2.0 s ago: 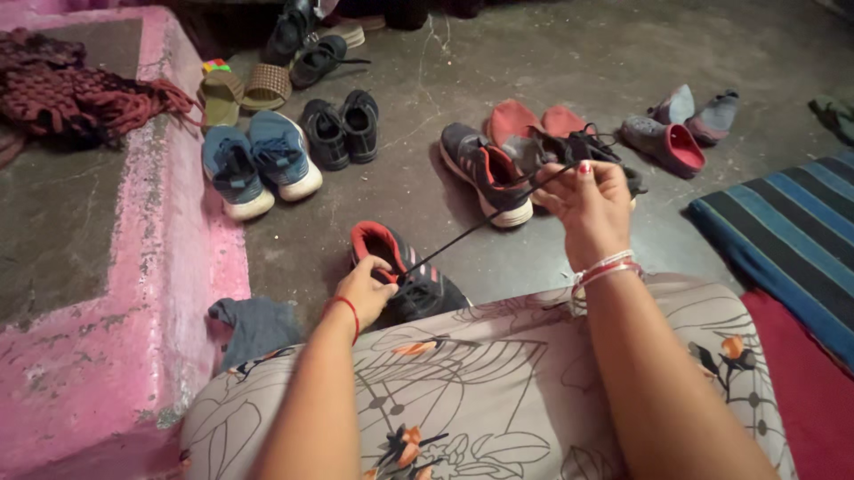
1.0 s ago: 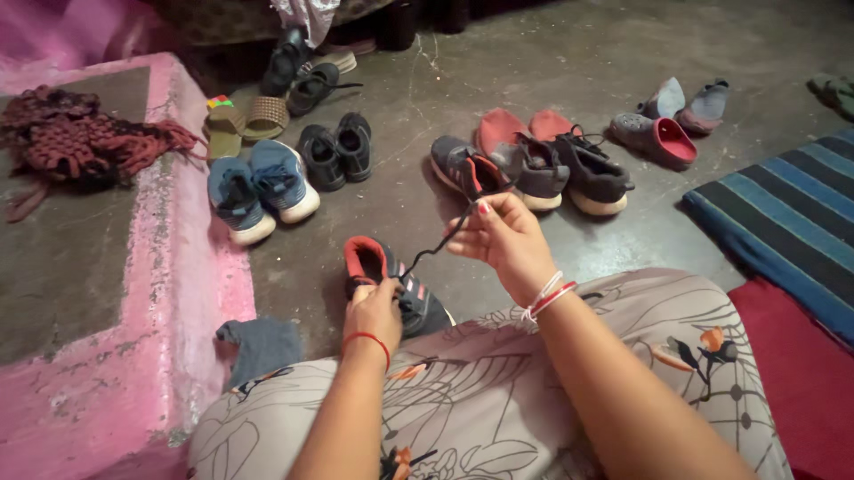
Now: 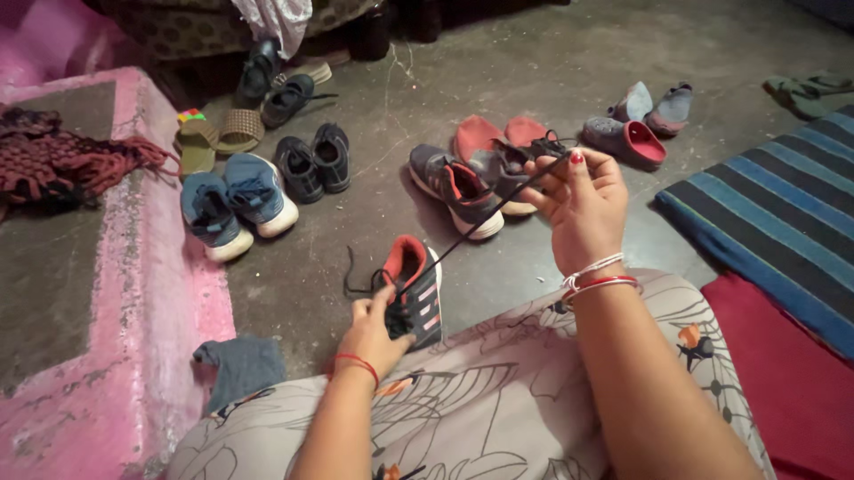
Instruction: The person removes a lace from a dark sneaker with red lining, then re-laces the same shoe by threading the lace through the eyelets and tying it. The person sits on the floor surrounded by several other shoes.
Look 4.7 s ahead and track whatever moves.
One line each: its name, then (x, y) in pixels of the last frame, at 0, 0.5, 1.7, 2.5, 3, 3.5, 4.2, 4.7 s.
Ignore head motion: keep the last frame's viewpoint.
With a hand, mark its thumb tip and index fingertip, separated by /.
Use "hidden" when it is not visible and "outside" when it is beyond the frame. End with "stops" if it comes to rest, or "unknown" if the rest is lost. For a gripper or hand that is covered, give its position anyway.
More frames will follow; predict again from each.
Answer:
dark sneaker with red lining: (411, 293) (397, 305) (397, 292) (379, 290) (378, 290) (384, 292) (384, 300) (376, 298)
black shoelace: (447, 251) (383, 277) (377, 306) (380, 304) (388, 304) (392, 304) (437, 272) (426, 275)
left hand: (409, 343)/(391, 290) (389, 273)/(388, 238) (382, 308)/(378, 302) (389, 307)/(387, 302) (392, 306)/(394, 306) (385, 304)/(376, 292) (397, 328)/(381, 284) (348, 301)/(337, 275)
right hand: (577, 156)/(570, 157) (405, 243)/(399, 233) (415, 296)/(411, 295) (417, 298)/(408, 298) (414, 300)/(404, 294) (401, 309)/(392, 288) (584, 195)/(603, 174) (575, 204)/(583, 191)

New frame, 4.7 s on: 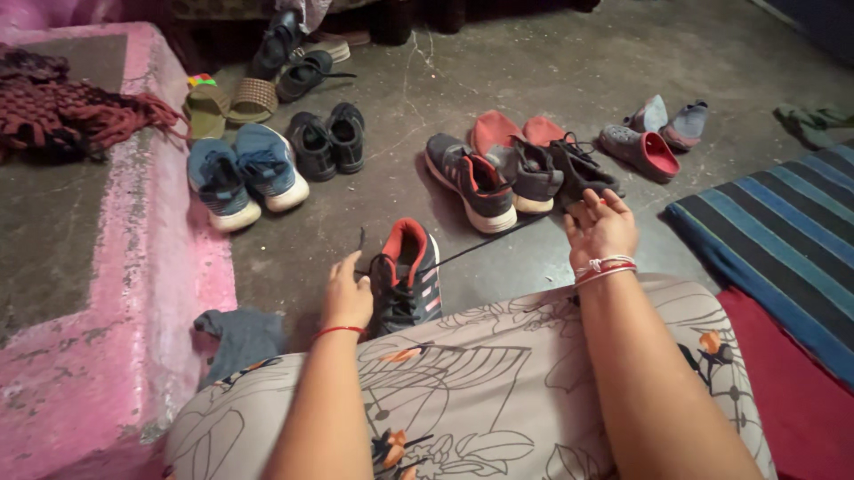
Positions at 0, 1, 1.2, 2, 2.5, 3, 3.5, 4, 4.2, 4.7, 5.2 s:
black shoelace: (443, 260) (401, 269) (411, 271) (396, 281) (391, 291) stops
left hand: (364, 278)/(356, 251) (351, 247)/(361, 229) (365, 248)/(369, 234) (395, 276)/(376, 263) (382, 277)/(381, 272) (385, 279)/(385, 272) stops
right hand: (600, 203)/(609, 191) (429, 259)/(426, 271) (452, 224)/(446, 238) (403, 270)/(399, 260) (407, 280)/(395, 274) (399, 281)/(398, 274) stops

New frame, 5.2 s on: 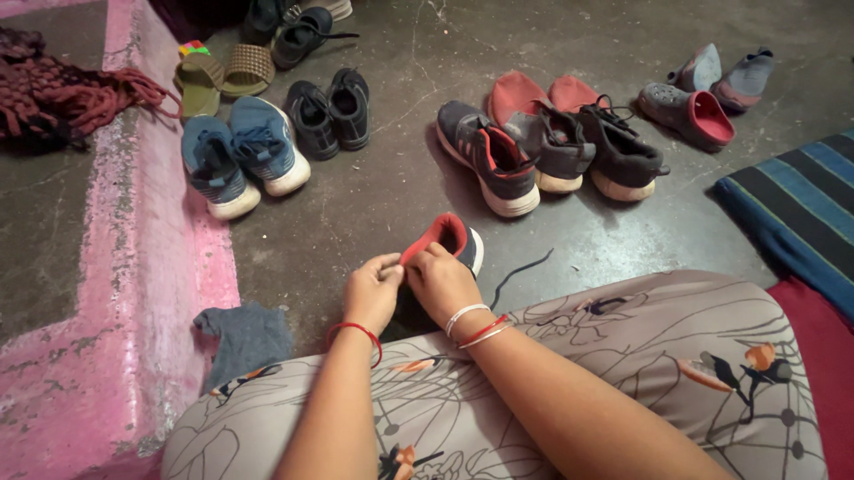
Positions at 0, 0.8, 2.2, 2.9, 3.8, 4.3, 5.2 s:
dark sneaker with red lining: (430, 263) (414, 284) (412, 269) (423, 286) (421, 272) (416, 246) (407, 261)
black shoelace: (404, 287) (399, 293) (417, 274) (439, 296) (435, 293) (429, 277) (429, 271)
left hand: (399, 268)/(398, 258) (260, 259)/(266, 259) (214, 287)/(223, 284) (399, 294)/(347, 265) (422, 299)/(416, 298) (407, 274)/(407, 282) (424, 292)/(421, 289)
right hand: (410, 271)/(413, 271) (427, 294)/(428, 245) (478, 238)/(475, 258) (453, 333)/(486, 268) (419, 344)/(462, 278) (419, 325)/(460, 237) (424, 327)/(448, 251)

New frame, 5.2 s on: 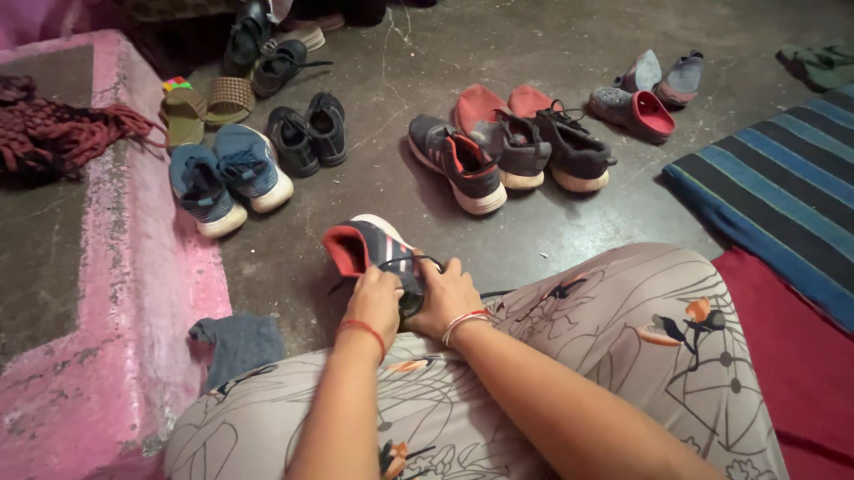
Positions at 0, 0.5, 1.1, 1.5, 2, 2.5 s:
dark sneaker with red lining: (380, 261) (368, 263) (362, 266) (361, 257) (385, 235) (386, 212)
black shoelace: (403, 271) (394, 273) (389, 276) (392, 274) (400, 256) (399, 247)
left hand: (398, 290)/(396, 288) (390, 280)/(393, 289) (397, 285)/(393, 299) (401, 285)/(395, 299) (348, 264)/(346, 262) (393, 272)/(392, 266)
right hand: (398, 320)/(417, 249) (400, 327)/(409, 252) (399, 323)/(395, 263) (397, 317)/(397, 248) (397, 304)/(431, 231) (390, 285)/(438, 210)

